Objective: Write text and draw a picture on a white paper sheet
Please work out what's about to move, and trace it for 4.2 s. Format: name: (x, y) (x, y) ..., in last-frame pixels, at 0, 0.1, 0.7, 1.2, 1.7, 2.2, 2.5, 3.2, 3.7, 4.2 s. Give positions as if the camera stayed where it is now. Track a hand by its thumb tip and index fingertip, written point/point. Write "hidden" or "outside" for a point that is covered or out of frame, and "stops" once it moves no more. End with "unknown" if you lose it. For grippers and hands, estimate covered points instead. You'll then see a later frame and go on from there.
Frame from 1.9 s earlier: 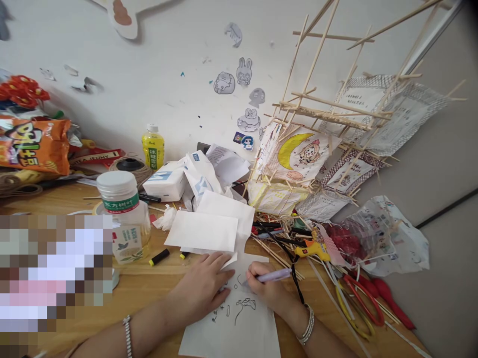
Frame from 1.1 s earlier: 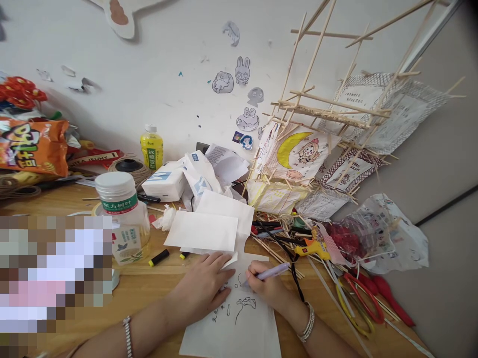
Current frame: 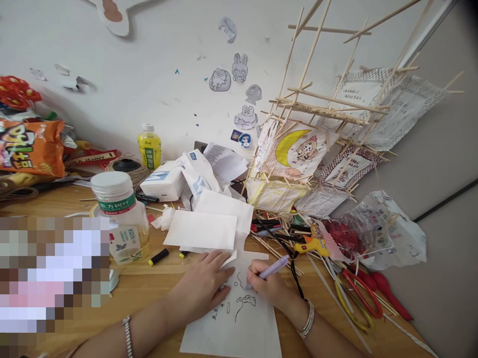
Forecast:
light purple pen: (270, 270) (269, 273) (269, 279) (270, 277) (275, 268) (275, 276) (292, 261) (315, 261) (304, 263) (284, 262)
white paper sheet with text and drawing: (234, 310) (234, 310) (234, 310) (234, 310) (234, 310) (234, 304) (240, 265) (245, 275) (245, 291) (247, 276)
left hand: (226, 286)/(236, 273) (227, 286)/(236, 274) (227, 285)/(236, 274) (226, 286)/(236, 273) (225, 285)/(237, 270) (226, 281)/(241, 258) (209, 232)/(225, 233) (220, 262)/(219, 235) (219, 289)/(236, 250) (221, 270)/(228, 237)
right hand: (250, 274)/(257, 282) (249, 277)/(258, 285) (247, 280)/(257, 289) (249, 276)/(260, 284) (251, 267)/(258, 280) (250, 259)/(245, 258) (273, 237)/(268, 239) (303, 233)/(296, 232) (282, 242)/(271, 243) (269, 242)/(262, 235)

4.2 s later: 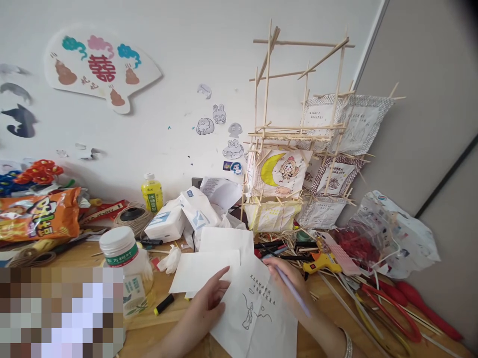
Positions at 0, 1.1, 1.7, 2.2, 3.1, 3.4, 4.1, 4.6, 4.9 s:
light purple pen: (291, 288) (301, 285) (291, 281) (272, 293) (269, 303) (268, 304) (268, 303) (289, 289) (286, 302)
white paper sheet with text and drawing: (255, 310) (249, 306) (263, 325) (264, 340) (263, 341) (264, 341) (264, 341) (261, 332) (252, 330)
left hand: (228, 307)/(232, 269) (227, 289)/(232, 275) (232, 309)/(241, 310) (233, 320)/(245, 315) (236, 324)/(249, 322) (236, 323)/(248, 322) (236, 325)/(247, 324) (233, 316)/(241, 317) (225, 302)/(237, 298)
right hand: (272, 267)/(264, 262) (276, 275)/(272, 268) (274, 273)/(272, 273) (248, 306)/(255, 310) (247, 310)/(262, 318) (248, 310)/(263, 316) (249, 311)/(264, 317) (259, 287)/(262, 290) (255, 304)/(260, 308)

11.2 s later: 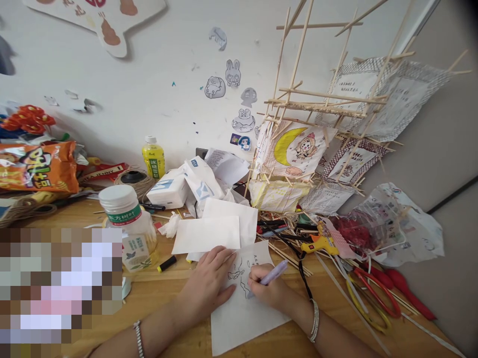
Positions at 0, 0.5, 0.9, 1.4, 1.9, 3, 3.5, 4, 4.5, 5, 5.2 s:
light purple pen: (270, 275) (270, 274) (270, 274) (284, 267) (281, 263) (268, 282) (269, 281) (268, 279) (268, 279) (275, 277) (270, 281)
white paper sheet with text and drawing: (245, 295) (245, 295) (245, 295) (248, 291) (250, 280) (254, 291) stops
left hand: (229, 281)/(239, 256) (229, 282)/(240, 257) (229, 282)/(240, 257) (226, 271)/(240, 256) (228, 274)/(233, 251) (229, 293)/(235, 257) (229, 294)/(235, 258) (230, 292)/(236, 257) (231, 293)/(236, 256) (230, 289)/(234, 254) (228, 287)/(234, 253)
right hand: (250, 281)/(261, 288) (251, 282)/(260, 289) (252, 283)/(259, 289) (259, 265)/(265, 275) (257, 260)/(259, 267) (247, 280)/(258, 289) (248, 280)/(260, 288) (249, 280)/(261, 288) (249, 281)/(261, 289) (253, 277)/(261, 289) (249, 281)/(260, 291)

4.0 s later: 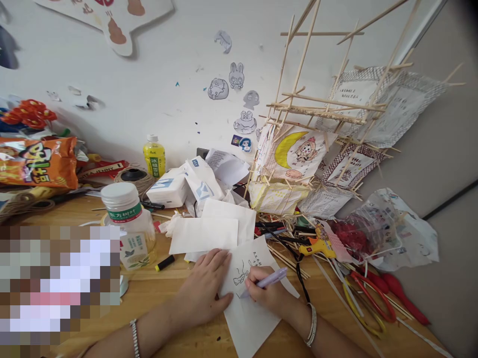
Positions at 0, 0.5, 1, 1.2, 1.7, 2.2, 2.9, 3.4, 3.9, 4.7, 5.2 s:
light purple pen: (266, 280) (266, 280) (273, 279) (268, 282) (267, 283) (268, 282) (267, 280) (272, 272) stops
right hand: (247, 281)/(258, 289) (247, 282)/(259, 291) (251, 278)/(259, 290) (247, 282)/(258, 293) (247, 283)/(259, 292) (248, 283)/(259, 292) (249, 284)/(258, 293) (252, 268)/(259, 283) stops

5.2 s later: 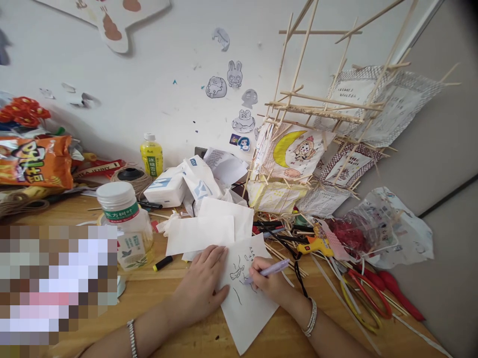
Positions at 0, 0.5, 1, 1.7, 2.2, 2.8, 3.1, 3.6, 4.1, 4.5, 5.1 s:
white paper sheet with text and drawing: (248, 290) (248, 290) (247, 287) (246, 287) (245, 287) (245, 286) (246, 285) (244, 280) stops
left hand: (224, 284)/(231, 253) (224, 285)/(229, 253) (221, 282)/(228, 251) (220, 282)/(227, 251) (220, 283)/(226, 252) (220, 282)/(227, 251) (219, 280)/(227, 250) (218, 276)/(227, 247) stops

